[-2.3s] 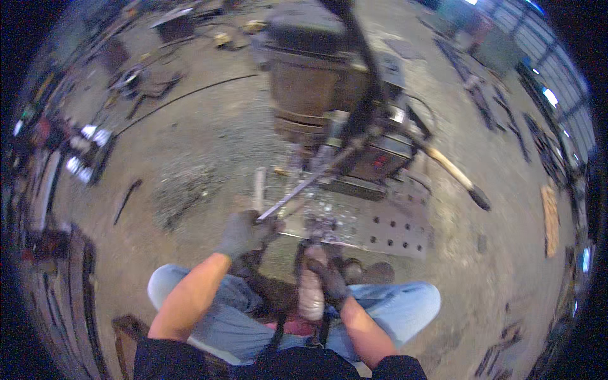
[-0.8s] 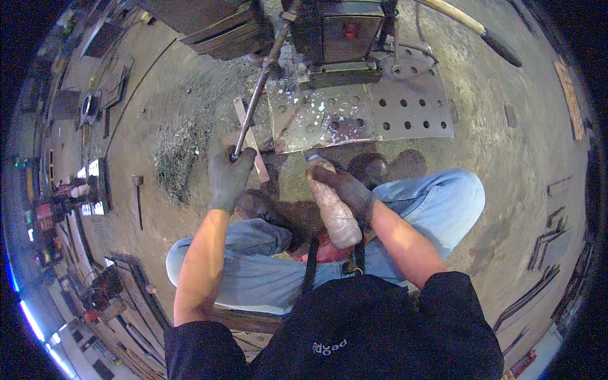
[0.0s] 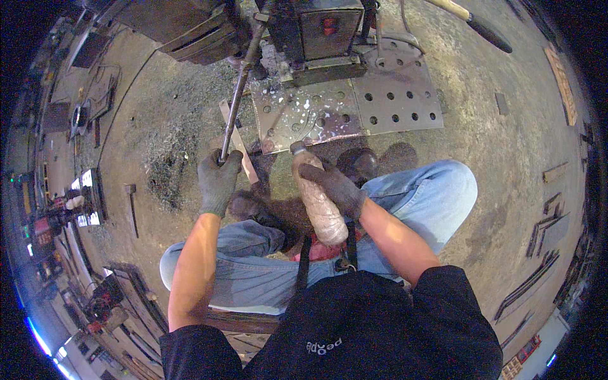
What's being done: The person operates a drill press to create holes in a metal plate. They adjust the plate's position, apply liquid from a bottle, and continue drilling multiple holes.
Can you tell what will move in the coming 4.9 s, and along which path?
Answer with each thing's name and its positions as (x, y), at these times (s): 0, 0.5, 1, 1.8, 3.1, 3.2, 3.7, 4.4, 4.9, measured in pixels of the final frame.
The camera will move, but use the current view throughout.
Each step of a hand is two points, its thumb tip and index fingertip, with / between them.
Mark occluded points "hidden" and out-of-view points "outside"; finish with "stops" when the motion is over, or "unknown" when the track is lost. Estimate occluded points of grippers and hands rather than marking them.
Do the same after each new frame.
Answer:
plastic bottle of cutting fluid: (318, 198) (319, 200) (316, 199) (315, 191) (325, 178) (322, 178) (323, 190) (333, 173) (334, 181)
three-spoke drill feed handle: (263, 19) (268, 14) (270, 14) outside outside outside outside outside outside
left hand: (236, 154)/(233, 165) (239, 153)/(235, 167) (242, 153)/(239, 166) (242, 146)/(236, 149) unknown
right hand: (301, 170)/(296, 170) (301, 169)/(298, 176) (300, 173)/(298, 168) (301, 174)/(306, 160) (313, 167)/(322, 151) (314, 165)/(326, 152) (311, 158)/(306, 163) (323, 156)/(326, 147) (323, 152)/(317, 155)

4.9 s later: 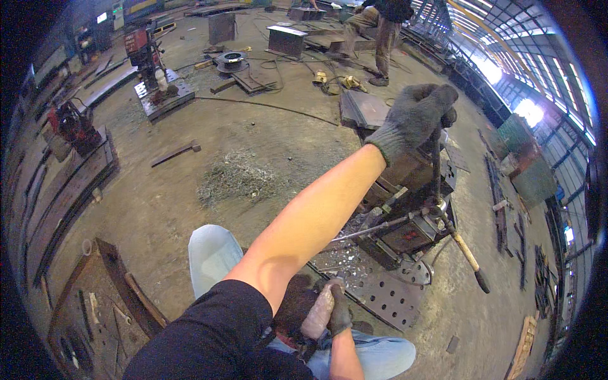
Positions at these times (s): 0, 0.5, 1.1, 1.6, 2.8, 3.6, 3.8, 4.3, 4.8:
left hand: (451, 87)/(449, 111) (445, 89)/(446, 109) (444, 89)/(446, 109) (439, 89)/(442, 108) (427, 87)/(432, 107) (419, 80)/(426, 99) (422, 83)/(429, 107) (420, 84)/(427, 109) (418, 84)/(423, 107)

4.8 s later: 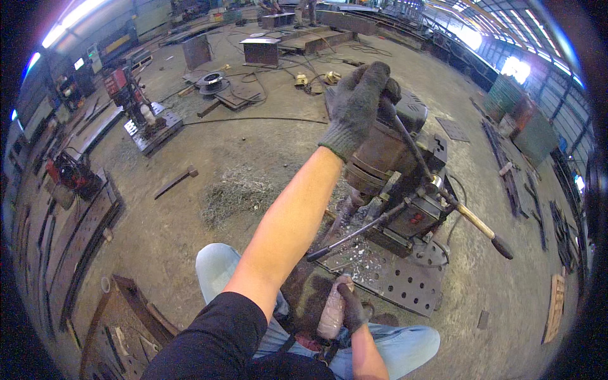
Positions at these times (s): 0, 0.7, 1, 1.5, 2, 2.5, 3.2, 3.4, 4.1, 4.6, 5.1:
left hand: (379, 64)/(391, 86) (380, 53)/(391, 52) (384, 56)/(392, 58) (379, 59)/(392, 62) (380, 70)/(388, 69) (379, 72)/(388, 70) (377, 70)/(384, 70) (375, 71)/(383, 70) stops

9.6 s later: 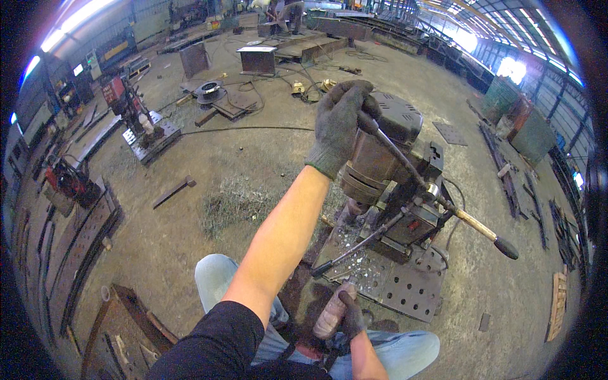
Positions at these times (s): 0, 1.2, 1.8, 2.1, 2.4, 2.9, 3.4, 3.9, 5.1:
left hand: (360, 86)/(368, 88) (357, 88)/(365, 85) (354, 87)/(361, 88) (354, 74)/(359, 86) (358, 77)/(366, 88) (359, 88)/(366, 85) (357, 88)/(365, 92) (357, 88)/(367, 92) (354, 92)/(362, 93)

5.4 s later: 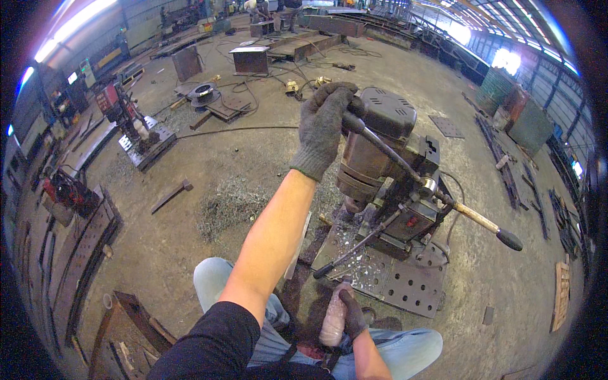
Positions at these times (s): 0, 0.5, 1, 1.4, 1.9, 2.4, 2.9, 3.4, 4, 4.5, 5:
left hand: (345, 91)/(355, 88) (345, 90)/(354, 89) (346, 92)/(354, 90) (345, 92)/(355, 91) (345, 92)/(353, 90) (345, 91)/(354, 96) (334, 92)/(351, 100) (336, 85)/(349, 93) (343, 92)/(351, 102) (342, 91)/(349, 99) (332, 84)/(344, 94)

